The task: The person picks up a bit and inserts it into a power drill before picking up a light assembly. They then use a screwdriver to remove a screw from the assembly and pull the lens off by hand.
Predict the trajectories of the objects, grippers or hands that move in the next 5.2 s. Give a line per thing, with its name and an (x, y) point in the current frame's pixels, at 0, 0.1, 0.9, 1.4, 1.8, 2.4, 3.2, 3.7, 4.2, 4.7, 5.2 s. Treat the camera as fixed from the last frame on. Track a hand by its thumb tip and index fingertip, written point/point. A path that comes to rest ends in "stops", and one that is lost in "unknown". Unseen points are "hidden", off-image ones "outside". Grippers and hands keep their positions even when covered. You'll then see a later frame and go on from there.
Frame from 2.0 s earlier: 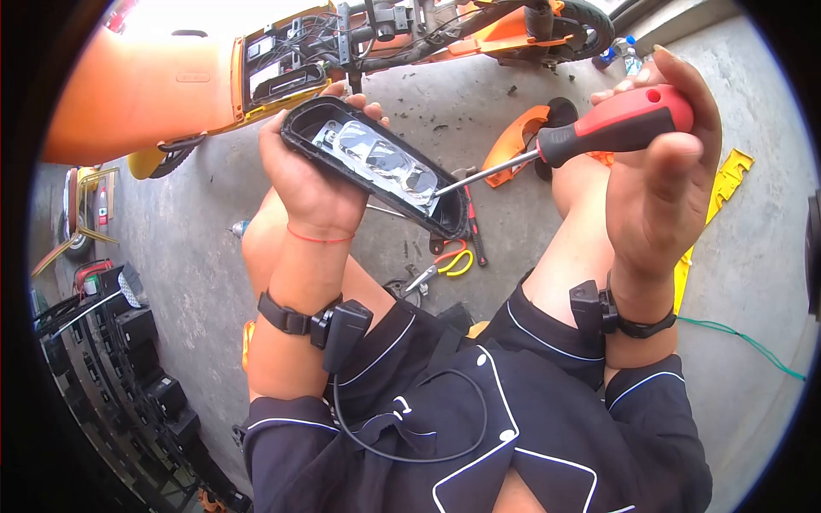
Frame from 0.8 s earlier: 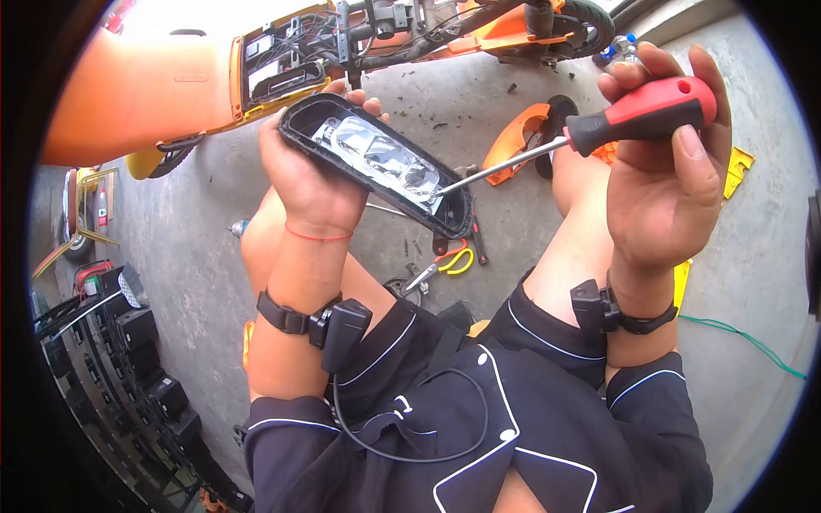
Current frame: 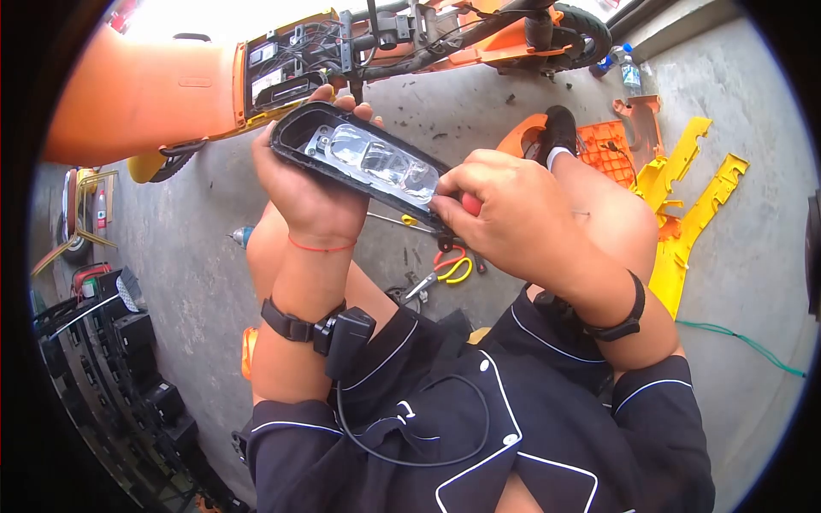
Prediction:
black light assembly housing: (364, 164) (362, 164) (360, 162) (390, 197) (405, 208) (407, 212) (409, 214) (404, 210) (425, 207) (421, 207) (402, 202)
red and black screwdriver: (472, 204) (472, 203) (477, 199) (478, 222) (470, 227) (475, 237) (472, 248) (568, 166) (583, 137) (570, 130) (531, 121)
clear plastic triple lens: (378, 159) (377, 159) (378, 160) (407, 194) (419, 210) (420, 215) (420, 218) (419, 216) (439, 215) (436, 212) (416, 204)
left hand: (272, 125)/(330, 86) (269, 125)/(326, 84) (260, 127)/(321, 85) (319, 109)/(385, 102) (348, 107)/(415, 117) (355, 107)/(420, 121) (350, 107)/(420, 118) (350, 100)/(424, 119) (370, 103)/(440, 120) (368, 103)/(436, 119) (339, 108)/(404, 115)
right hand: (448, 204)/(455, 196) (446, 202)/(451, 196) (447, 201)/(450, 195) (464, 238)/(410, 139) (461, 247)/(395, 161) (458, 258)/(409, 163) (451, 259)/(410, 182) (655, 159)/(648, 120) (728, 109)/(695, 75) (726, 106)/(678, 72) (634, 163)/(619, 24)

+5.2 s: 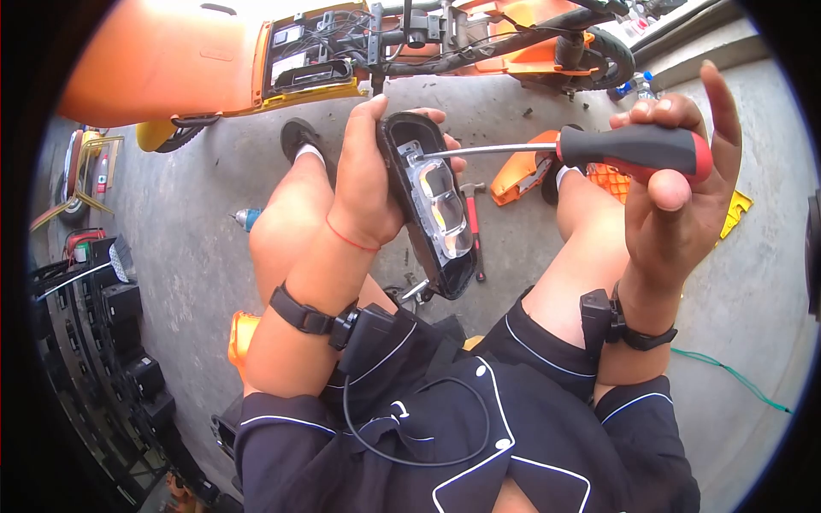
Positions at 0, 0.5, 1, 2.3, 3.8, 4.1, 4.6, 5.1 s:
black light assembly housing: (427, 204) (439, 215) (441, 217) (440, 214) (424, 216) (427, 216) (438, 214) (448, 201)
red and black screwdriver: (584, 146) (598, 132) (599, 132) (598, 136) (509, 241) (532, 232) (568, 222) (614, 228)
clear plastic triple lens: (441, 208) (452, 218) (454, 219) (451, 215) (455, 221) (476, 214) (511, 208) (566, 215)
left hand: (376, 100)/(440, 116) (398, 109)/(457, 130) (403, 110)/(461, 131) (399, 109)/(456, 128) (385, 101)/(453, 128) (391, 97)/(458, 120) (397, 104)/(463, 126) (402, 84)/(460, 110)
right hand: (678, 203)/(670, 68) (700, 163)/(689, 70) (720, 178)/(694, 71) (681, 172)/(693, 79) (480, 282)/(456, 163) (499, 273)/(491, 135) (528, 269)/(534, 126) (562, 272)/(605, 125)

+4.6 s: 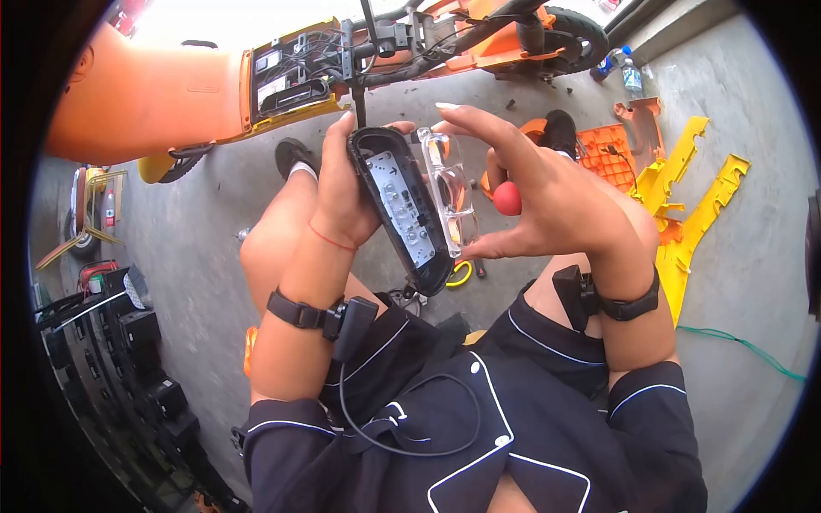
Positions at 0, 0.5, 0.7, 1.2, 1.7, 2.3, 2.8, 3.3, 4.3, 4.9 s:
black light assembly housing: (400, 210) (409, 197) (430, 181) (454, 189) (426, 140) (408, 150) (395, 153) (380, 192) (400, 216) (376, 222)
red and black screwdriver: (508, 198) (559, 197) (598, 201) (611, 189) (584, 152) (567, 156) (589, 142) (549, 149) (721, 220) hidden
clear plastic triple lens: (446, 192) (492, 189) (529, 188) (554, 167) (522, 123) (505, 123) (540, 116) (496, 138) (676, 165) (663, 312)
left hand: (349, 115)/(414, 125) (349, 97)/(410, 110) (364, 86)/(424, 100) (395, 132)/(440, 133) (336, 53)/(404, 50) (318, 75)/(380, 69) (290, 89)/(344, 65) (298, 89)/(395, 94) (341, 91)/(410, 96) (337, 116)/(389, 121)
right hand: (481, 251)/(451, 111) (515, 251)/(519, 92) (548, 261)/(564, 83) (562, 244)/(584, 77) (530, 203)/(553, 39) (512, 211)/(533, 39) (550, 222)/(566, 29) (508, 235)/(514, 37) (662, 251)/(723, 113) (651, 315)/(683, 304)

